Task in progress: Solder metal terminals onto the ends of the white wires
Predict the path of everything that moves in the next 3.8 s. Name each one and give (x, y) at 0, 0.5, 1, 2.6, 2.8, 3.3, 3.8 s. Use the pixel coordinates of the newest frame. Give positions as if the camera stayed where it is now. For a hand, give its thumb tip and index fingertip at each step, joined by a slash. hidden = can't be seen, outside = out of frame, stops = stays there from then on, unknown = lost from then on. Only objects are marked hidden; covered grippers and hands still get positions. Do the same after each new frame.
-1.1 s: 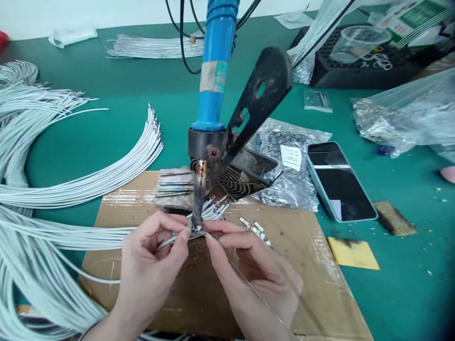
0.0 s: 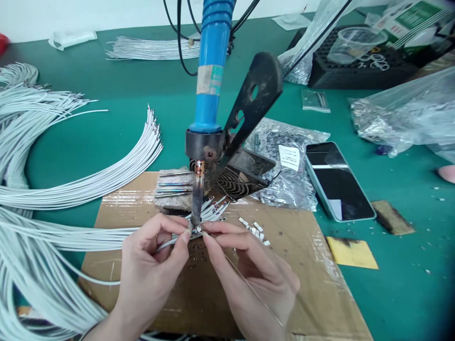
white wire with metal terminal: (166, 243) (166, 244) (165, 244) hidden outside stops
thin solder wire: (252, 289) (249, 288) (247, 288) (340, 327) (299, 318) (263, 305) (259, 328)
small taped terminal holder: hidden hidden hidden hidden (205, 308) (192, 298) (196, 305)
small metal terminal: hidden hidden hidden hidden hidden (215, 273) (205, 280)
right hand: (207, 237)/(208, 248) (206, 237)/(206, 247) (206, 238)/(206, 250) (272, 256)/(269, 262) (249, 259)/(255, 262) (214, 268)/(213, 271) (209, 277)/(197, 276)

